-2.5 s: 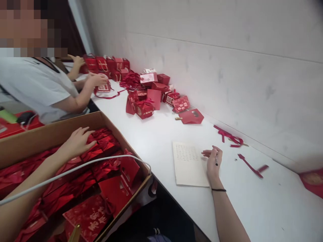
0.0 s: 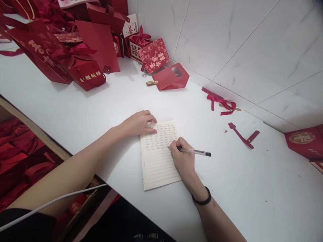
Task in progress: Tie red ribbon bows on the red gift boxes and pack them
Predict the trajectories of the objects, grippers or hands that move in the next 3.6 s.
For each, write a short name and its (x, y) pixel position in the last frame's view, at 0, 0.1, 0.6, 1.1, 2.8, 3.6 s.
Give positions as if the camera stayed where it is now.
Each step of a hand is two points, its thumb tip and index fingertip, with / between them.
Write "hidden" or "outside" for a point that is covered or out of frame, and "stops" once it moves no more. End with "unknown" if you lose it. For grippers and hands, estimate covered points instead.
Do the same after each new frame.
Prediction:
black and clear pen: (191, 151) (196, 152) (194, 149) (194, 150) (195, 147) (200, 149)
white cable: (56, 200) (56, 200) (56, 200) (56, 200) (4, 235) hidden
left hand: (156, 131)/(155, 124) (156, 131)/(155, 124) (157, 131)/(155, 124) (157, 131)/(156, 125) (36, 236)/(63, 212) unknown
right hand: (175, 142)/(183, 152) (177, 141)/(184, 151) (175, 141)/(182, 151) (175, 142)/(182, 151) (175, 137)/(178, 146) (178, 139)/(181, 148)

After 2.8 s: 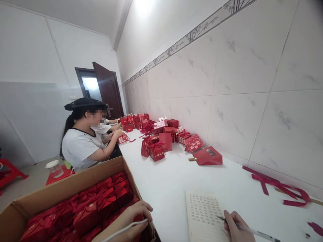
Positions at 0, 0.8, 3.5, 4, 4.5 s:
white cable: (126, 229) (82, 208) outside outside (105, 241)
left hand: (149, 223)/(153, 223) (151, 200)/(153, 202) unknown
right hand: (223, 210)/(230, 228) (226, 212)/(233, 227) outside outside outside

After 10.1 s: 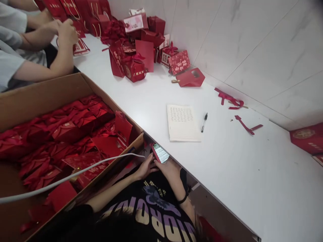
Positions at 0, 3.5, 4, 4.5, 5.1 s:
red gift box with ribbon bow and cord handle: (135, 69) (135, 69) (131, 69) (148, 90) (157, 110)

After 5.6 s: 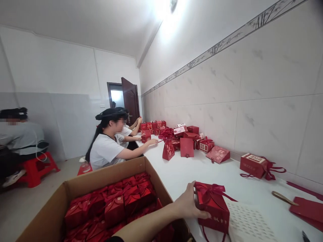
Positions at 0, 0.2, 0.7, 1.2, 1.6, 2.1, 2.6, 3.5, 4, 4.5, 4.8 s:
red gift box with ribbon bow and cord handle: (212, 207) (211, 207) (209, 203) (210, 203) (211, 204) (212, 205) (211, 207) (217, 214) (215, 225) (218, 227) (221, 217)
triangular red gift box with gold loop: (309, 211) (309, 211) outside outside outside (300, 187) (283, 172) (291, 177) stops
left hand: (210, 222)/(197, 181) (210, 221)/(197, 181) (208, 209)/(198, 179) (209, 208)/(198, 179) (209, 209)/(199, 180) (207, 210)/(197, 181) (205, 212)/(196, 181) (212, 230)/(204, 184) (195, 186)/(204, 194) (201, 187)/(205, 193) (215, 202)/(217, 207)

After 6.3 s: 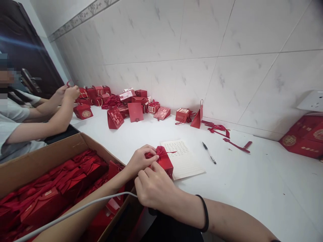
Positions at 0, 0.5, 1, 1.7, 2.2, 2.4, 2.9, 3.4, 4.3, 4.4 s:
red gift box with ribbon bow and cord handle: (163, 163) (160, 168) (161, 167) (162, 169) (161, 169) (161, 168) (162, 169) (160, 170) stops
left hand: (158, 156)/(157, 158) (159, 158)/(157, 158) (158, 158)/(158, 159) (158, 159)/(159, 161) (158, 158)/(158, 160) (157, 157)/(160, 154) (151, 154)/(148, 157) (147, 154)/(148, 154) (148, 155)/(147, 157) (148, 155)/(146, 158)
right hand: (141, 181)/(141, 186) (169, 147)/(176, 155) (165, 161)/(177, 164) (175, 165)/(181, 162) (178, 172)/(191, 170) (164, 155)/(170, 152) (168, 152)/(169, 155) (166, 152)/(167, 152) (165, 153)/(166, 155) (165, 153)/(167, 156)

